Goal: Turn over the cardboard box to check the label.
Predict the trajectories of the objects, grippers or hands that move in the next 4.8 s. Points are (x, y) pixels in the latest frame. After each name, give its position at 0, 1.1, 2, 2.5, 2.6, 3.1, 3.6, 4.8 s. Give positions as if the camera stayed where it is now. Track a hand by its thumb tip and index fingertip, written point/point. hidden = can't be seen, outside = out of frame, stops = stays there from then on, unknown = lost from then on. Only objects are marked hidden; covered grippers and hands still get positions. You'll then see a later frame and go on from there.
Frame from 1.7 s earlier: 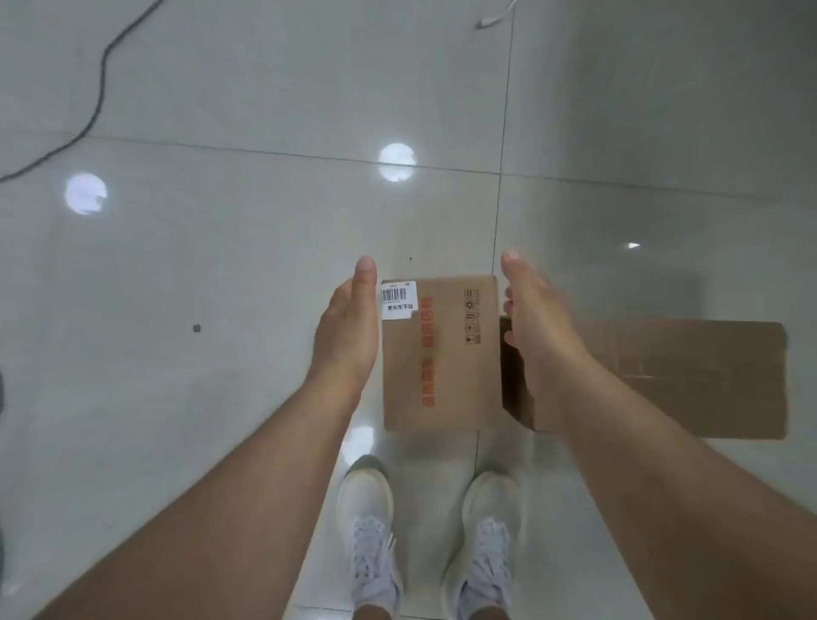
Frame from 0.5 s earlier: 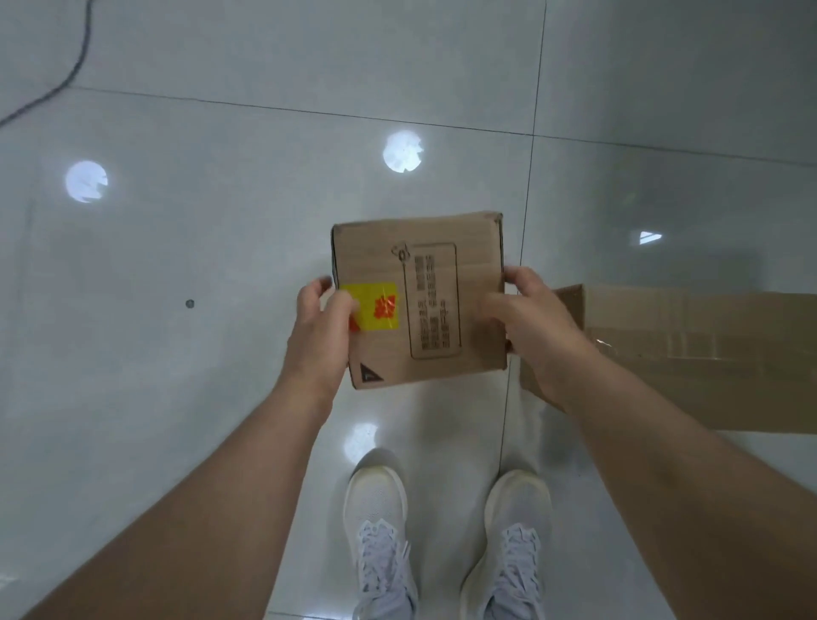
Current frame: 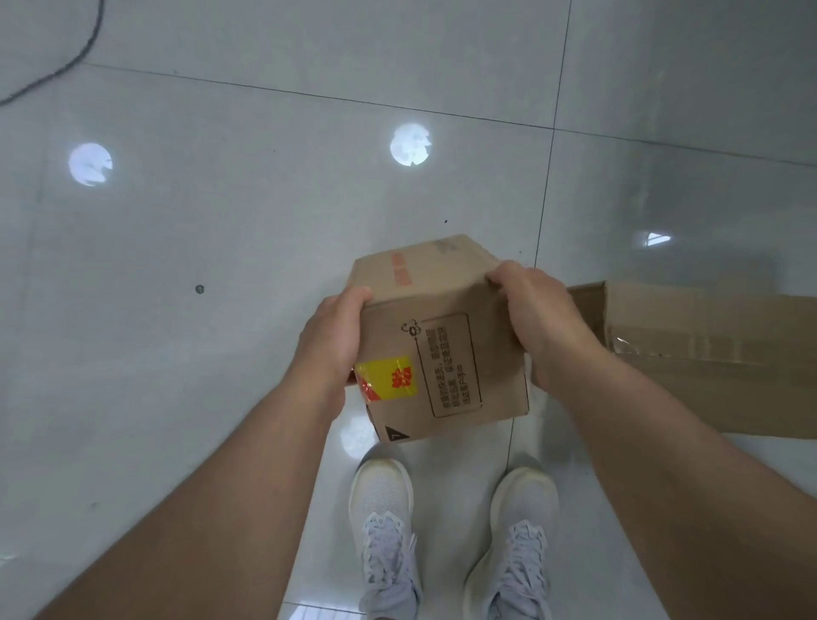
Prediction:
small cardboard box with red-yellow tape: (438, 339) (417, 322) (433, 322) (423, 325) (419, 330) (410, 298) (437, 288) (414, 278)
left hand: (364, 290)/(376, 301) (339, 333)/(352, 340) (412, 308)/(354, 321) (354, 310)/(370, 332) (336, 318)/(347, 345) (333, 307)/(306, 326) (301, 288)/(308, 312) (304, 300)/(344, 288)
right hand: (491, 267)/(483, 291) (476, 324)/(478, 300) (468, 332)/(472, 295) (467, 328)/(463, 309) (473, 305)/(484, 289) (531, 280)/(542, 285) (520, 288)/(491, 302) (517, 300)/(496, 282)

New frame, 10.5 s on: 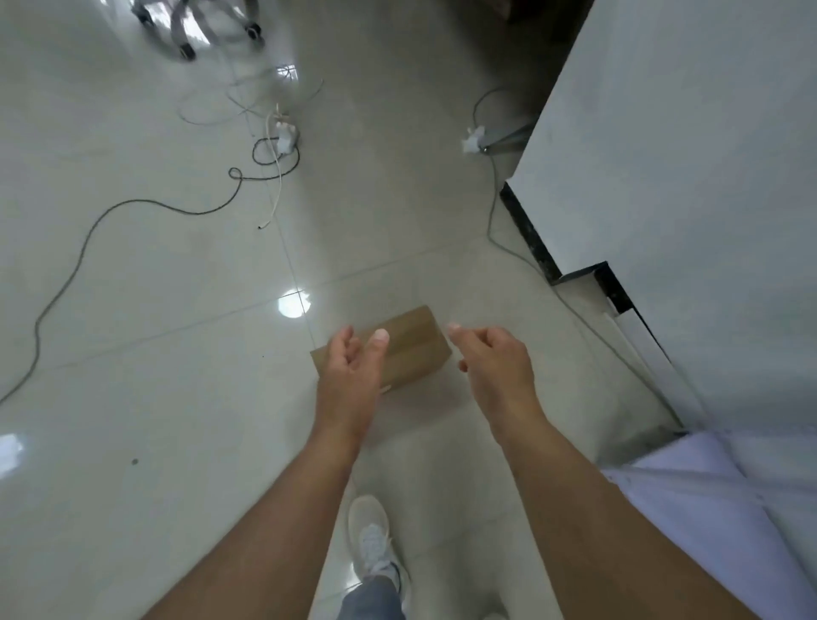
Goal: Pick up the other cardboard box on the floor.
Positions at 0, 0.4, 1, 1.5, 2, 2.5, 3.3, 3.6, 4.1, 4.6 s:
long plain cardboard box labeled 7786: (389, 350) (389, 350) (389, 350) (385, 357) (374, 349) (370, 364) (367, 363) (356, 331) (364, 350) (359, 347)
left hand: (379, 327)/(350, 316) (335, 310)/(326, 315) (335, 328)/(326, 334) (323, 335)/(306, 348) (310, 356)/(293, 367) (316, 384)/(305, 392) (296, 343)/(292, 364) (299, 356)/(284, 348) (305, 354)/(304, 364) (291, 347)/(289, 360)
right hand: (449, 321)/(454, 344) (412, 277)/(411, 319) (401, 297)/(409, 314) (395, 310)/(423, 308) (414, 313)/(428, 315) (416, 353)/(433, 355) (398, 301)/(422, 314) (414, 322)/(414, 316) (396, 322)/(412, 322) (397, 303)/(417, 314)

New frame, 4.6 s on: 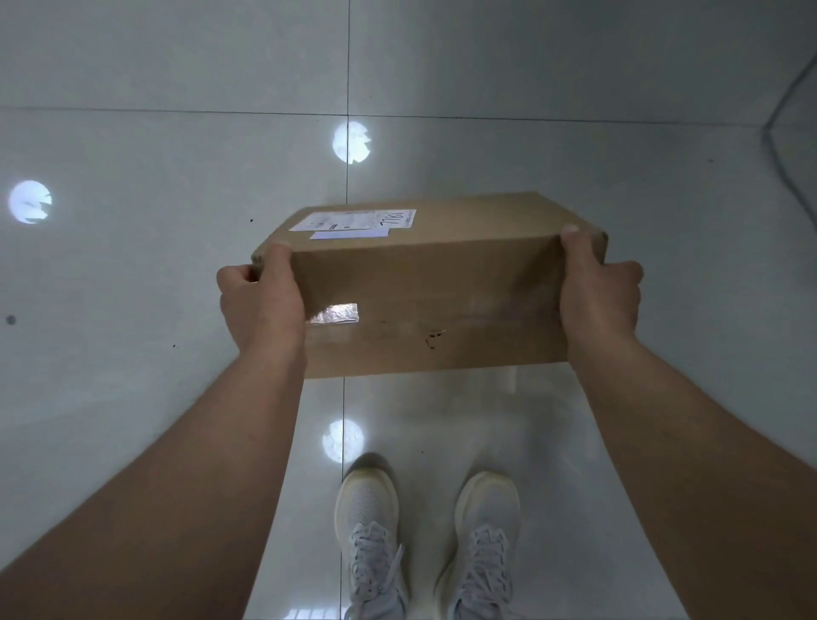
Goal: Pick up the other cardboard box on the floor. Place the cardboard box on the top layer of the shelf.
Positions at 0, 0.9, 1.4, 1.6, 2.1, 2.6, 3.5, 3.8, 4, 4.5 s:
long plain cardboard box labeled 7786: (431, 285) (421, 279) (424, 270) (430, 245) (521, 6) hidden hidden hidden hidden hidden
left hand: (277, 243)/(269, 269) (293, 329)/(290, 318) (260, 311)/(306, 305) (231, 292)/(272, 276) outside/(121, 27) unknown
right hand: (576, 227)/(594, 266) (556, 301)/(556, 316) (579, 305)/(567, 304) (609, 294)/(589, 294) outside unknown

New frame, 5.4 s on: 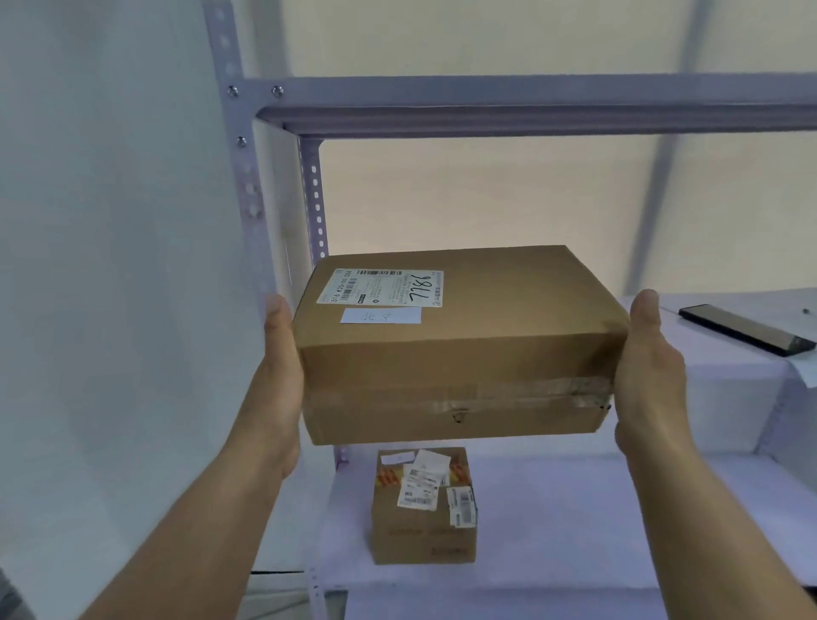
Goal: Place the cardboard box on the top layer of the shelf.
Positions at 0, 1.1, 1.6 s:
long plain cardboard box labeled 7786: (460, 345) (447, 305) (442, 299)
left hand: (276, 294)/(354, 310) (375, 328)/(336, 285) (375, 318)/(337, 279)
right hand: (650, 292)/(608, 321) (517, 322)/(545, 292) (510, 315)/(538, 286)

